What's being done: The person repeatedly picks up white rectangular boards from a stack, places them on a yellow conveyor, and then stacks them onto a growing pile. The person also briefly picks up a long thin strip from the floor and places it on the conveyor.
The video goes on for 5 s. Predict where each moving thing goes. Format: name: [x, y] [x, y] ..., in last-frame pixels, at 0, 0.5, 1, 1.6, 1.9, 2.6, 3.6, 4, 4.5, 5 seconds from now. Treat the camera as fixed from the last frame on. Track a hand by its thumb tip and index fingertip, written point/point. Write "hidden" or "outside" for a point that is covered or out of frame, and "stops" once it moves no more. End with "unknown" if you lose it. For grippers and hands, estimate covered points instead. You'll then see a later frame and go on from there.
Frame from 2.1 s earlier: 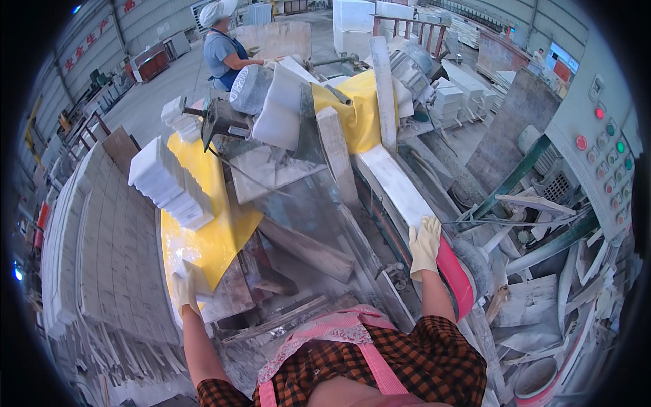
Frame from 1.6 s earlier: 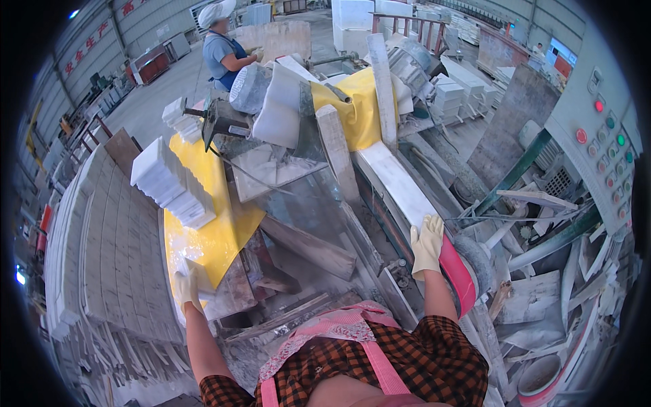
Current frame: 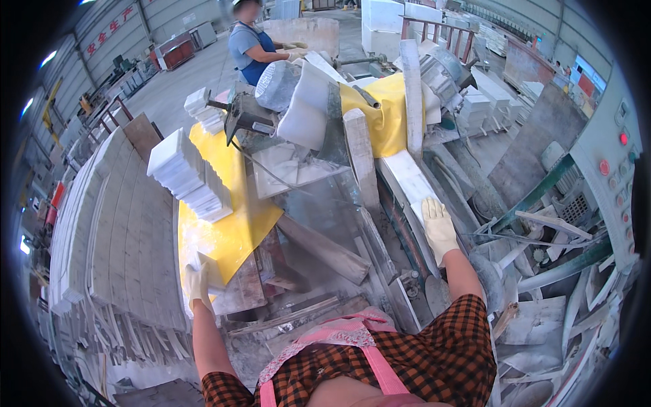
white marble tile: [427, 211] [314, 218] [209, 262] hidden hidden hidden hidden hidden hidden hidden
white marble tile: [416, 188] [416, 188] [416, 188] [416, 188] [416, 188] [428, 204] [433, 221] [430, 211] [424, 202] hidden
left hand: [205, 265]/[194, 265] [210, 261]/[199, 265] [205, 255]/[208, 257] [210, 259]/[195, 260] [206, 262]/[192, 262] [203, 264]/[188, 263] [197, 256]/[187, 257] [207, 256]/[196, 258] [211, 253]/[202, 254] [221, 250]/[206, 250]
right hand: [427, 220]/[425, 201] [315, 219]/[313, 219] [205, 267]/[211, 253] [343, 202]/[346, 196] [392, 184]/[404, 168] [387, 190]/[397, 168] [443, 242]/[442, 217] [442, 230]/[440, 214] [442, 213]/[429, 194] [403, 192]/[399, 181]

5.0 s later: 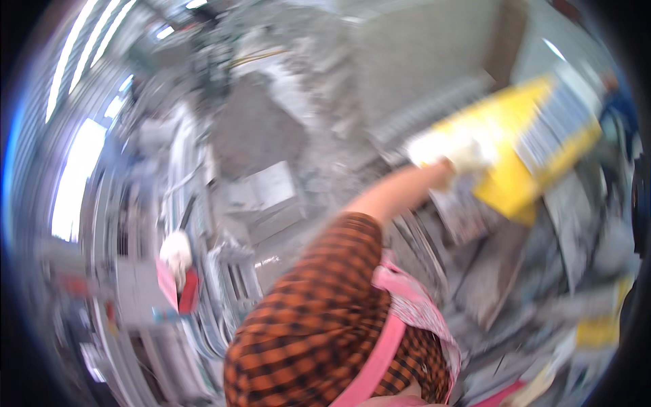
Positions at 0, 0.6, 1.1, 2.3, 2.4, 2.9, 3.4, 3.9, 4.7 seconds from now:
small stack of white marble tiles: [470, 149] [470, 149] [482, 165] [461, 167] [460, 166] [465, 157] [466, 164] [377, 90] [285, 65]
left hand: [488, 166]/[477, 142] [498, 166]/[485, 155] [501, 180]/[486, 148] [440, 147]/[438, 139] [441, 149]/[436, 139] [461, 178]/[464, 129] [468, 185]/[464, 152] [376, 98]/[377, 79] [282, 69]/[273, 49]
right hand: [547, 353]/[556, 346] [486, 171]/[495, 160] [463, 165]/[476, 152] [484, 151]/[482, 139] [484, 150]/[482, 139] [477, 151]/[475, 141] [487, 157]/[480, 150] [485, 157]/[499, 156] [495, 163]/[503, 168]

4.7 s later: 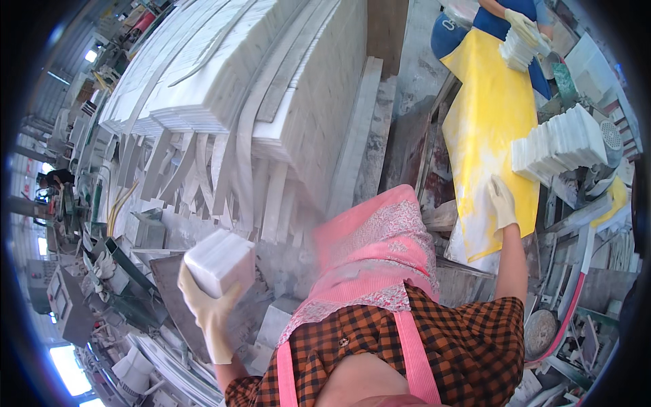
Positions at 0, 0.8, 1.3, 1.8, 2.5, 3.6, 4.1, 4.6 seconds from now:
small stack of white marble tiles: [221, 264] outside outside outside outside hidden hidden hidden
left hand: [235, 283]/[184, 257] outside outside outside outside [231, 7]/[225, 5] outside outside
right hand: [489, 183]/[492, 176] [388, 83]/[383, 84] [403, 95]/[399, 101] [393, 76]/[389, 79] outside outside outside outside

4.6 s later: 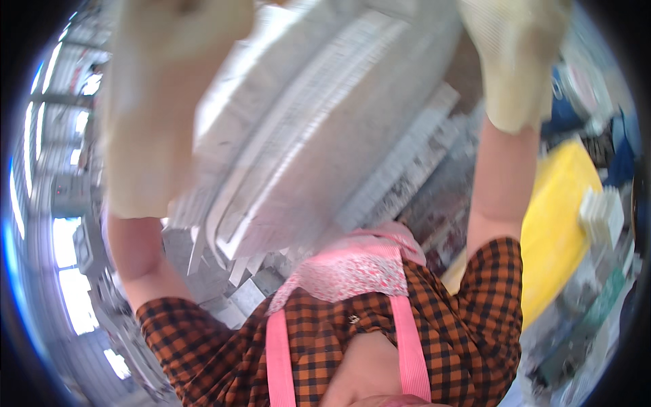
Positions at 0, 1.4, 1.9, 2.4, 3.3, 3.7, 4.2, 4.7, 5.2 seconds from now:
long thin white strip: hidden [396, 161] [423, 161] [414, 147] [392, 171] [382, 183] [389, 168] stops
left hand: outside [311, 237]/[318, 235] [341, 235]/[343, 239] [352, 222]/[351, 227] [359, 214]/[358, 222] [334, 231]/[334, 231] [378, 197]/[369, 176] [380, 187]/[377, 169] [378, 189]/[378, 173]

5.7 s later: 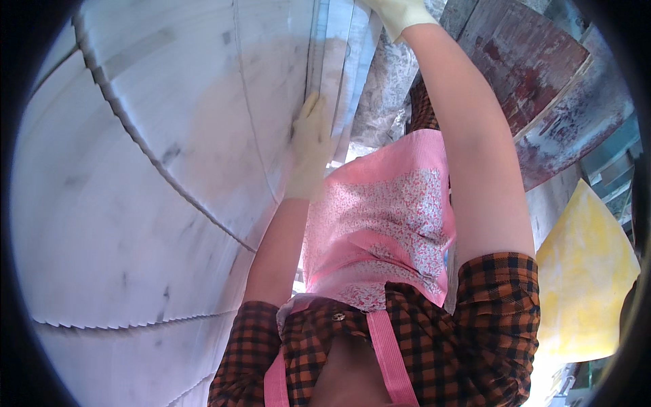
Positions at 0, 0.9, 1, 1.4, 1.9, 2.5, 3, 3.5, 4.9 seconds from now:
long thin white strip: [354, 66] [350, 62] [358, 45] [361, 31] [355, 42] [353, 41] [350, 41] [352, 28] outside
left hand: [323, 114]/[321, 93] [330, 161]/[332, 143] [332, 156]/[335, 137] [328, 160]/[324, 139] [336, 158]/[329, 144] [335, 157]/[332, 150] [332, 158]/[332, 151] [325, 147]/[323, 143] [326, 144]/[324, 130]
right hand: outside outside outside outside outside outside outside outside [427, 22]/outside

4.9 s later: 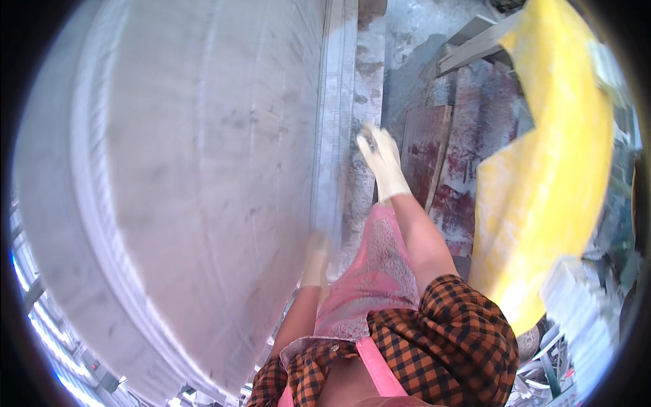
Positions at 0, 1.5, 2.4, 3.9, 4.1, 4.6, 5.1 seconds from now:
worn red wooden board: hidden hidden [450, 319] [416, 275] [424, 274] [449, 271] [443, 265]
left hand: [325, 236]/[323, 230] [253, 319]/[250, 310] [365, 298]/[369, 292] [377, 266]/[374, 267] [374, 265]/[372, 266] [388, 271]/[385, 252] [387, 275]/[383, 267]
right hand: [360, 138]/[366, 124] [472, 322]/[492, 310] [431, 343]/[431, 335] [403, 293]/[401, 290] [404, 288]/[398, 288] [414, 285]/[420, 275] [414, 362]/[416, 354]

